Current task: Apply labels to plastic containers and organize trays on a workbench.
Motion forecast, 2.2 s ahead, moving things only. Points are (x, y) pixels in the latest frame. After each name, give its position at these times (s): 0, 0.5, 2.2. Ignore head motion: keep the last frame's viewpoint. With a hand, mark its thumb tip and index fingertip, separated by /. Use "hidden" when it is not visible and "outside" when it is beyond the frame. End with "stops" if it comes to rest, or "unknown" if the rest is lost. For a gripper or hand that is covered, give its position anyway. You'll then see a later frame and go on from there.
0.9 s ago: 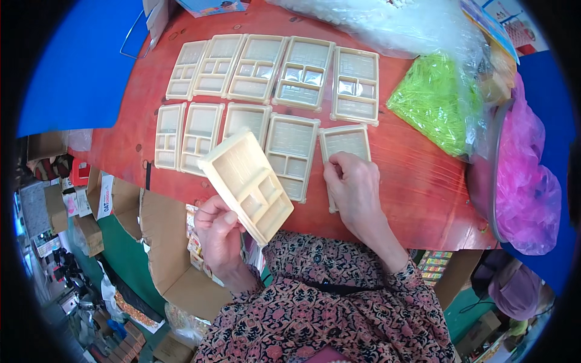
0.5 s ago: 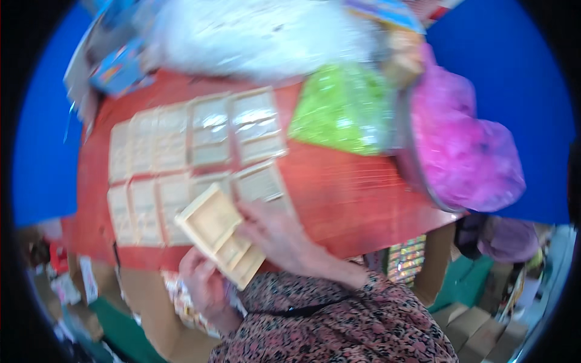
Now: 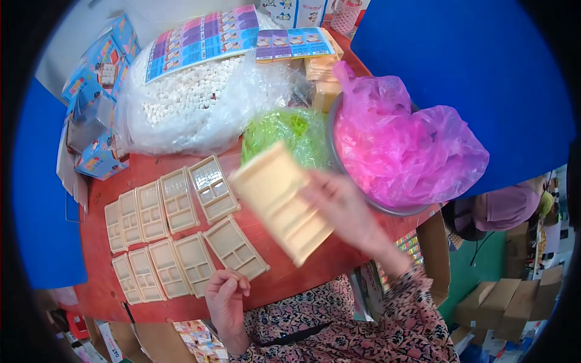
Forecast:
stack of beige plastic compartment trays: (282, 201) (354, 82) (371, 60)
left hand: (232, 280)/(236, 280) (217, 281)/(220, 280) (217, 279)/(220, 278)
right hand: (301, 192)/(291, 178) (364, 72)/(359, 76) (376, 56)/(379, 61)

